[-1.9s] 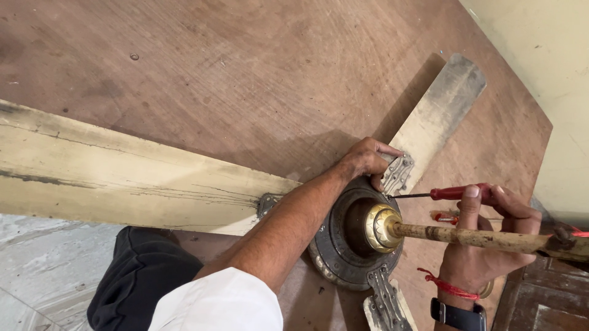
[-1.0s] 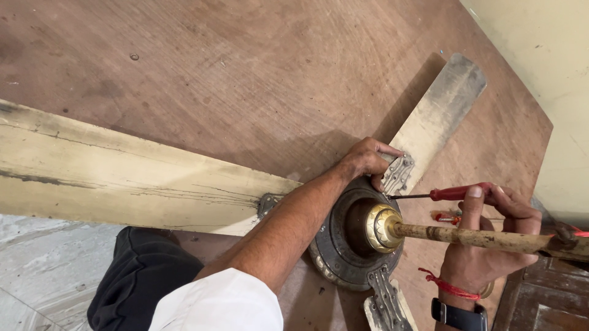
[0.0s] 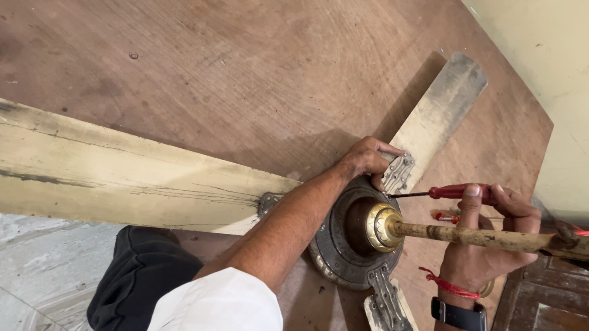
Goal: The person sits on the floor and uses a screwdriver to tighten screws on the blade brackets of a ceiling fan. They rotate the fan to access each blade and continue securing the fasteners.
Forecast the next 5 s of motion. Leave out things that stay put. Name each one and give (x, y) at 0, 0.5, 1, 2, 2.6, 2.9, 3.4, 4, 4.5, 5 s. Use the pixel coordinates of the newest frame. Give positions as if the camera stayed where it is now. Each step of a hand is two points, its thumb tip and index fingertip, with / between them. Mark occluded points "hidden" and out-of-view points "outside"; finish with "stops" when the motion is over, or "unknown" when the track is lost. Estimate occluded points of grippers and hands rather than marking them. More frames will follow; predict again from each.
red-handled screwdriver: (446, 192) (446, 192) (446, 190) (456, 194) outside outside outside outside outside outside
left hand: (388, 183)/(404, 156) (391, 181)/(404, 157) (386, 183)/(404, 157) (380, 173)/(399, 154) (368, 161)/(367, 134) (347, 213)/(349, 190) (335, 275)/(343, 279) (299, 269)/(308, 262) (296, 290)/(303, 263) outside/(312, 285)
right hand: (476, 185)/(494, 189) (476, 187)/(496, 189) (472, 181)/(502, 182) (477, 188)/(496, 185) (583, 316)/outside outside outside (293, 321)/(287, 300) outside/(319, 287) outside/(319, 299)

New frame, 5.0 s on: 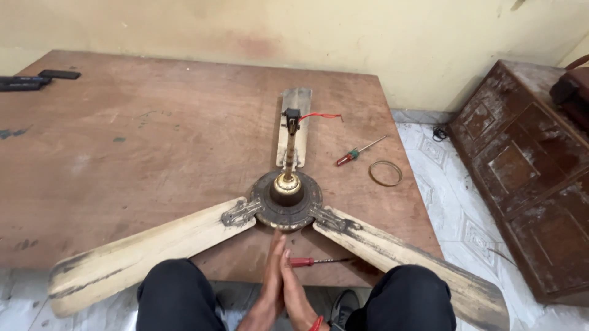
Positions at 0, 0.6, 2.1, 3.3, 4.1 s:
red-handled screwdriver: (311, 262) (311, 262) (311, 262) (307, 231) (333, 206)
left hand: (305, 252)/(287, 242) (291, 248)/(292, 230) (307, 261)/(308, 256) (268, 242)/(267, 232) (309, 217)/(305, 202)
right hand: (291, 252)/(288, 242) (302, 244)/(296, 234) (290, 240)/(299, 263) (316, 235)/(321, 228) (355, 217)/(364, 208)

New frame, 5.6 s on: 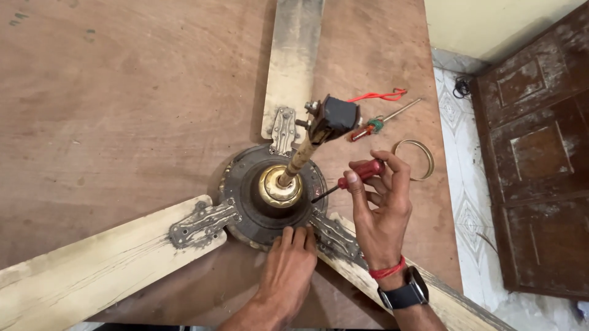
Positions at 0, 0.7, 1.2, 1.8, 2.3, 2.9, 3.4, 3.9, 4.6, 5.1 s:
red-handled screwdriver: (350, 179) (348, 175) (340, 174) (350, 182) (353, 192) (349, 193) (345, 193) (345, 193) (351, 193) (351, 195)
left hand: (295, 264)/(304, 229) (296, 257)/(309, 226) (310, 247)/(310, 227) (297, 261)/(308, 222) (300, 259)/(308, 226) (295, 255)/(307, 226) (303, 187)/(280, 157) (297, 181)/(295, 168) (302, 178)/(295, 166) (305, 180)/(295, 166)
right hand: (352, 176)/(375, 154) (349, 170)/(372, 149) (334, 174)/(354, 152) (351, 179)/(368, 155) (350, 185)/(368, 165) (346, 187)/(363, 169) (341, 188)/(354, 168) (342, 188)/(352, 174) (351, 185)/(362, 173) (351, 187)/(364, 175)

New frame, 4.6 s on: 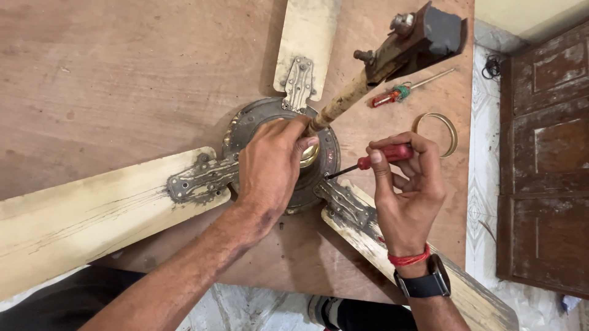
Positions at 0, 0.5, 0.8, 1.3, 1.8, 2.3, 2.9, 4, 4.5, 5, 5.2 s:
red-handled screwdriver: (369, 162) (368, 164) (367, 164) (368, 163) (365, 166) stops
right hand: (374, 154)/(391, 140) (375, 155)/(393, 144) (373, 155)/(391, 144) (374, 155)/(393, 143) (371, 156)/(390, 145) (363, 159)/(381, 147) (357, 166)/(370, 153) (372, 158)/(391, 141) (381, 155)/(398, 145) (385, 156)/(398, 146) (385, 157)/(395, 150)

